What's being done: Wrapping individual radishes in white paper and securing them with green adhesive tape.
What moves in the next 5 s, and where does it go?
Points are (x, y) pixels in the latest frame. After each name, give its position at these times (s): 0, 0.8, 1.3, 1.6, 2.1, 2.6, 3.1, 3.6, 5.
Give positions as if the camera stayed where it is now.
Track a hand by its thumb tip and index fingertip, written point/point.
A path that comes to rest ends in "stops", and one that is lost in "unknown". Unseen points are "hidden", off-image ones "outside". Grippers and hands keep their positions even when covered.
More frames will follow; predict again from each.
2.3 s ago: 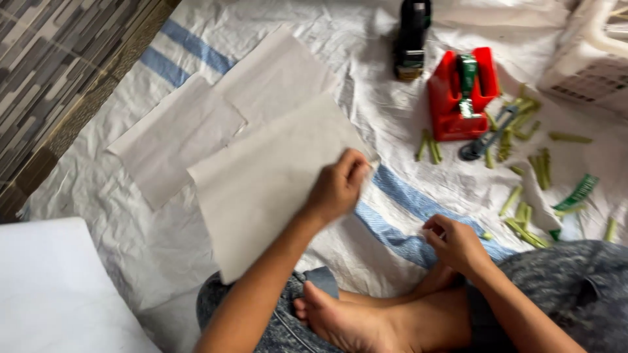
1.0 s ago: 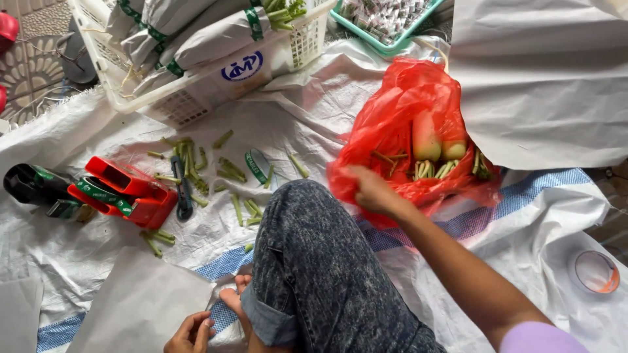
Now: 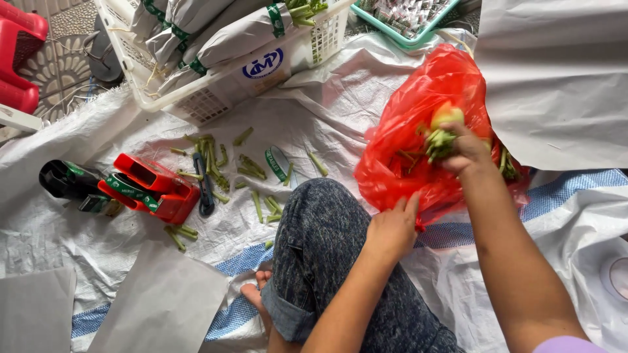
white radish with green stalks: (446, 123) (251, 242) (169, 208) (163, 219) (147, 214) (160, 225) (174, 238) (199, 229) (219, 208)
red plastic bag: (432, 142) (397, 170) stops
left hand: (408, 232)/(414, 195) (269, 219)/(251, 206) (217, 212)/(167, 210) (138, 234)/(98, 227) (140, 205)/(131, 205) (108, 204)/(123, 200) (154, 180)/(148, 174) (100, 194)/(112, 198) (178, 194)/(172, 182)
right hand: (443, 122)/(437, 127) (281, 297)/(252, 294) (162, 204)/(172, 182) (161, 235)/(166, 197) (160, 233)/(161, 196) (178, 218)/(162, 195) (214, 197)/(159, 204) (231, 177)/(174, 198) (240, 147)/(190, 160)

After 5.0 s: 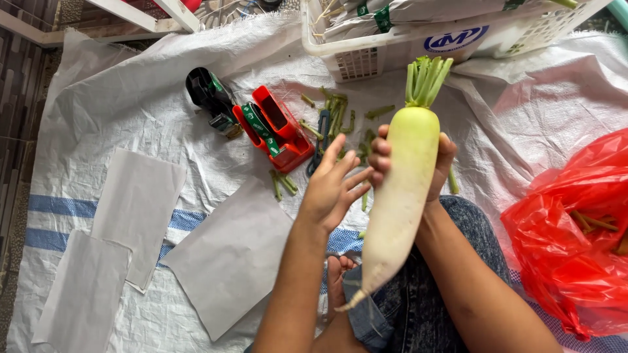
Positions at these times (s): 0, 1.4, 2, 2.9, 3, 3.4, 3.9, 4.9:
white radish with green stalks: (401, 191) (329, 188) (274, 247) (255, 244) (256, 244) (260, 240) (265, 236) (266, 234)
white paper sheet: (235, 257) (235, 257) (235, 257) (250, 236) (248, 238) stops
left hand: (350, 153)/(339, 135) (235, 337)/(239, 332) (281, 277)/(248, 250) (265, 270)/(233, 245) (266, 271)/(234, 245) (270, 268)/(240, 241) (274, 262)/(246, 236) (273, 262)/(248, 235)
right hand: (447, 137)/(386, 127) (346, 176)/(349, 160) (294, 250)/(294, 234) (304, 250)/(313, 251) (303, 246)/(310, 246) (301, 240)/(307, 238) (295, 244)/(300, 244) (290, 252)/(300, 257)

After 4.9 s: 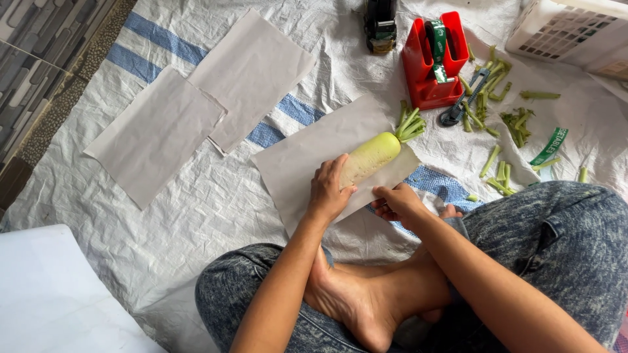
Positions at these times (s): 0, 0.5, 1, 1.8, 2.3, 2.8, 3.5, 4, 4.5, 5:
white radish with green stalks: (364, 162) (364, 164) (355, 160) (350, 160) (348, 160) (343, 156) (338, 152) (333, 148) (340, 149) (397, 162)
white paper sheet: (334, 162) (331, 163) (327, 161) (323, 162) (323, 162) (322, 160) (322, 161) (324, 156) (331, 161) (389, 175)
left hand: (356, 190)/(347, 154) (353, 190)/(349, 159) (340, 189)/(334, 186) (342, 189)/(334, 177) (331, 186)/(327, 171) (325, 180)/(325, 168) (327, 169)/(316, 152) (330, 170)/(317, 147) (336, 176)/(323, 141) (392, 212)/(379, 162)
right hand: (374, 190)/(377, 199) (375, 178)/(370, 190) (376, 172)/(364, 171) (353, 187)/(336, 164) (355, 182)/(333, 161) (352, 175)/(336, 145) (348, 170)/(336, 144) (342, 164)/(353, 151) (363, 133)/(365, 140) (427, 124)/(405, 104)

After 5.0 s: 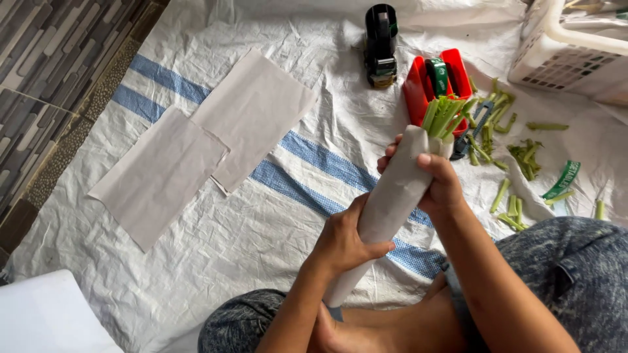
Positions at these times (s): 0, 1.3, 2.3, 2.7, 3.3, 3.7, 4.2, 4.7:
white radish with green stalks: (394, 196) (502, 193) (509, 259) (491, 220) (521, 229) (472, 217) (408, 168) (422, 166)
white paper sheet: (388, 209) (490, 195) (499, 269) (482, 226) (509, 238) (462, 231) (407, 176) (421, 177)
left hand: (394, 248)/(377, 196) (445, 198)/(429, 173) (441, 282)/(519, 275) (422, 272)/(415, 249) (428, 299)/(437, 197) (465, 282)/(474, 220) (420, 224)/(379, 174) (457, 273)/(452, 241)
right hand: (423, 158)/(398, 138) (558, 178)/(580, 164) (589, 233)/(573, 221) (585, 191)/(577, 180) (577, 202)/(572, 191) (595, 180)/(513, 105) (401, 206)/(383, 185) (428, 188)/(387, 175)

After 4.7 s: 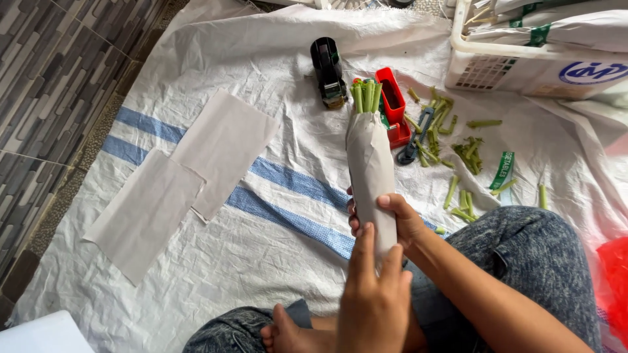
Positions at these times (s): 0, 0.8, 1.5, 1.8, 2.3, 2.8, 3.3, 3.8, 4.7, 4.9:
white radish with green stalks: (372, 181) (421, 124) (438, 167) (453, 197) (502, 185) (477, 163) (446, 155) (446, 155) (444, 158) (449, 163)
white paper sheet: (373, 191) (425, 142) (446, 190) (460, 214) (513, 203) (492, 166) (461, 156) (462, 156) (455, 159) (461, 164)
strip of green printed tape: hidden (388, 121) (394, 135) (399, 141) (387, 145) (377, 140) (387, 146) (387, 154) (391, 152) (394, 158)
left hand: (409, 278)/(400, 248) (400, 161)/(402, 159) (391, 144)/(394, 157) (408, 169)/(409, 179) (389, 178)/(391, 179) (381, 172)/(385, 171) (395, 178)/(399, 180) (392, 191)/(392, 188) (392, 171)/(387, 166) (387, 167)/(385, 166)
right hand: (380, 200)/(350, 191) (418, 122)/(418, 126) (439, 151)/(426, 176) (457, 181)/(440, 204) (510, 178)/(466, 169) (485, 187)/(470, 149) (445, 174)/(430, 140) (443, 175)/(427, 139) (444, 180)/(428, 144) (450, 184)/(433, 152)

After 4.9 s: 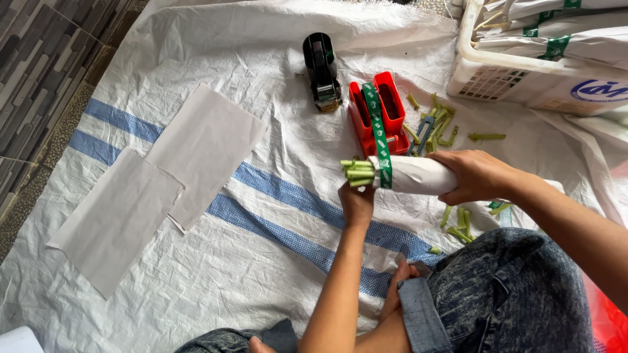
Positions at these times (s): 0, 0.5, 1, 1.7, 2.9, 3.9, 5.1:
white radish with green stalks: (442, 176) (467, 202) (467, 201) (474, 275) (472, 285) (427, 237) (481, 273)
white paper sheet: (453, 178) (485, 202) (487, 202) (494, 268) (486, 305) (424, 253) (460, 274)
strip of green printed tape: (385, 169) (393, 192) (395, 197) (389, 284) (411, 239) (435, 145) (583, 275)
left hand: (376, 176)/(374, 175) (385, 152)/(383, 161) (388, 150)/(393, 164) (374, 247)/(379, 211) (402, 280)/(397, 300) (369, 227)/(367, 214) (385, 286)/(383, 273)
right hand: (442, 198)/(425, 163) (470, 221)/(442, 191) (469, 221)/(445, 190) (491, 277)/(455, 248) (476, 328)/(446, 264) (440, 222)/(399, 207) (490, 304)/(444, 261)

